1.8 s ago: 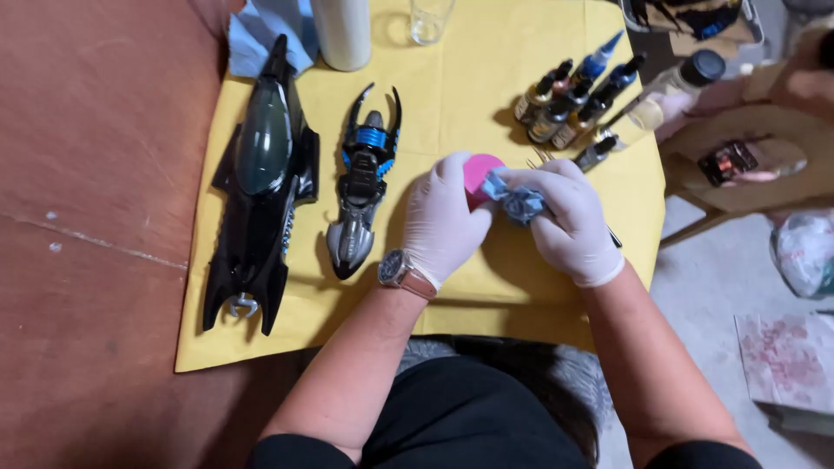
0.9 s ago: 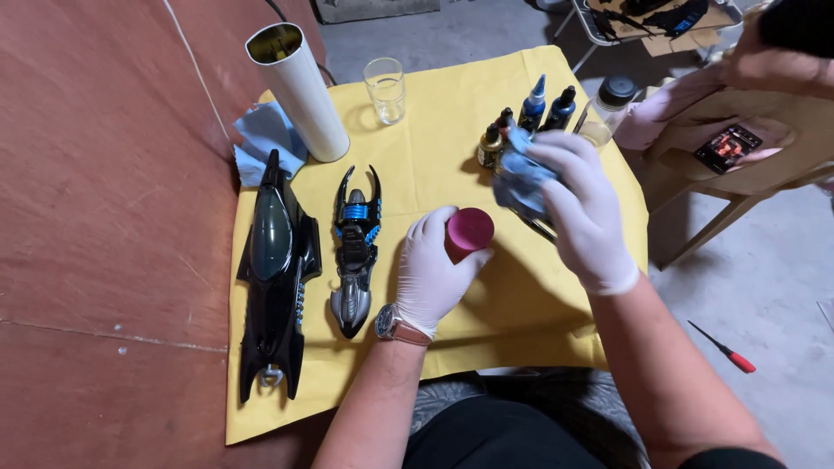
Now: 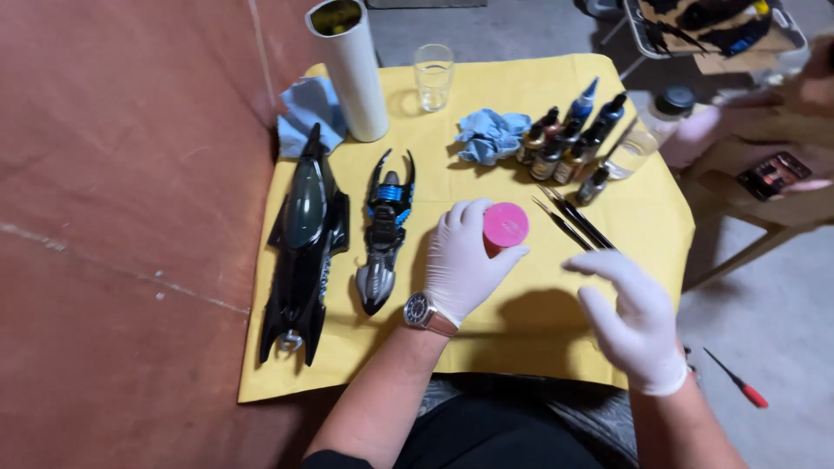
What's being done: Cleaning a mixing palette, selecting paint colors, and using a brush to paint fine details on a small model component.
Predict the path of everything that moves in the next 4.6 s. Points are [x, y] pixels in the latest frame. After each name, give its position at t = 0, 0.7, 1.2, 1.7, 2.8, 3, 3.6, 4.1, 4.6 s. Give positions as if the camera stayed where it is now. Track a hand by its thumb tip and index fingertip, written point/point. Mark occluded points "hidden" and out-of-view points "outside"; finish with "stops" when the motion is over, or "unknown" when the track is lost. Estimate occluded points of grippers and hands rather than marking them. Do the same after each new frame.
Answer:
blue paint bottle with pointed blue nozzle: [580, 108] [580, 108] [580, 108] [580, 108] [644, 35] [641, 235] [750, 294] [687, 295] [678, 308]
right hand: [586, 284]/[575, 266] [577, 348]/[569, 326] [548, 355]/[537, 335] [567, 360]/[552, 338] [681, 385]/[662, 359] [661, 317]/[721, 249] [747, 312]/[772, 275] [666, 302]/[681, 272] [663, 311]/[690, 286]

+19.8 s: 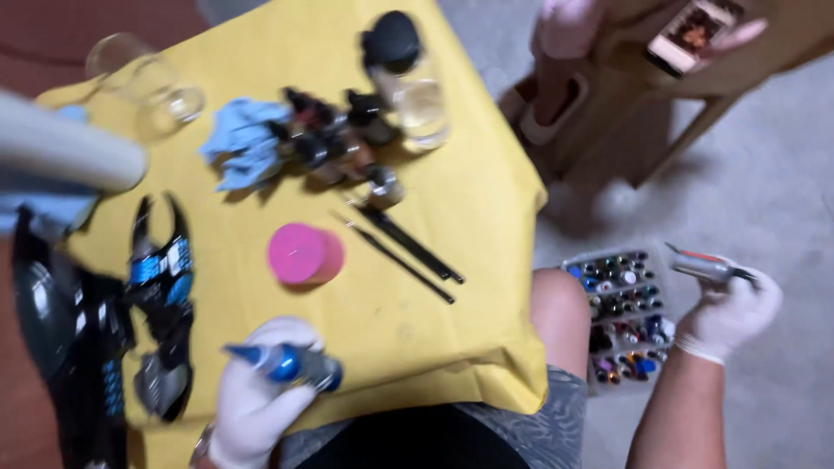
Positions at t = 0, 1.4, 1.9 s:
blue paint bottle with pointed blue nozzle: [289, 363] [358, 432] [387, 425]
silver paint bottle with black cap: [710, 271] [305, 274] [305, 274]
left hand: [312, 386]/[308, 342] outside/[237, 425] [268, 438]/[257, 429]
right hand: [730, 278]/[739, 272] [378, 465]/[356, 395] [408, 452]/[398, 415]

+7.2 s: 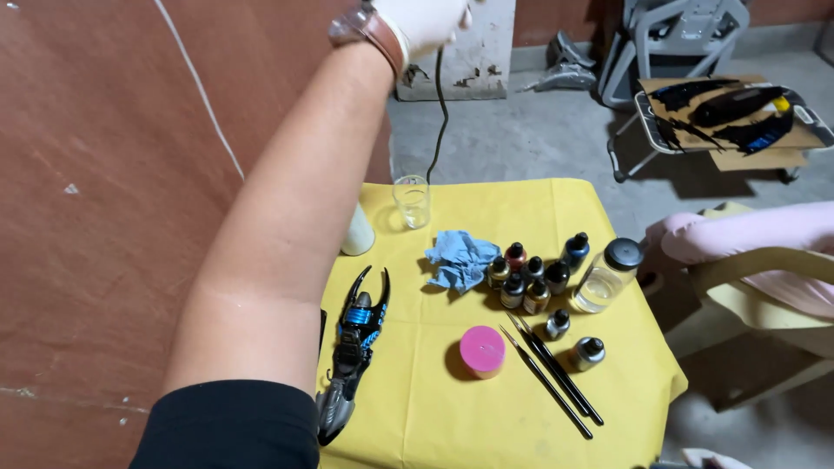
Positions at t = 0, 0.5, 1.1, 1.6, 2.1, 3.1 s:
blue paint bottle with pointed blue nozzle: hidden hidden outside outside outside [629, 461]
black power cord with plug: [440, 85] [605, 199] [577, 200] stops
left hand: [458, 31]/[493, 17] [584, 187]/[581, 182] [545, 189]/[551, 183] [563, 172]/[563, 164] unknown

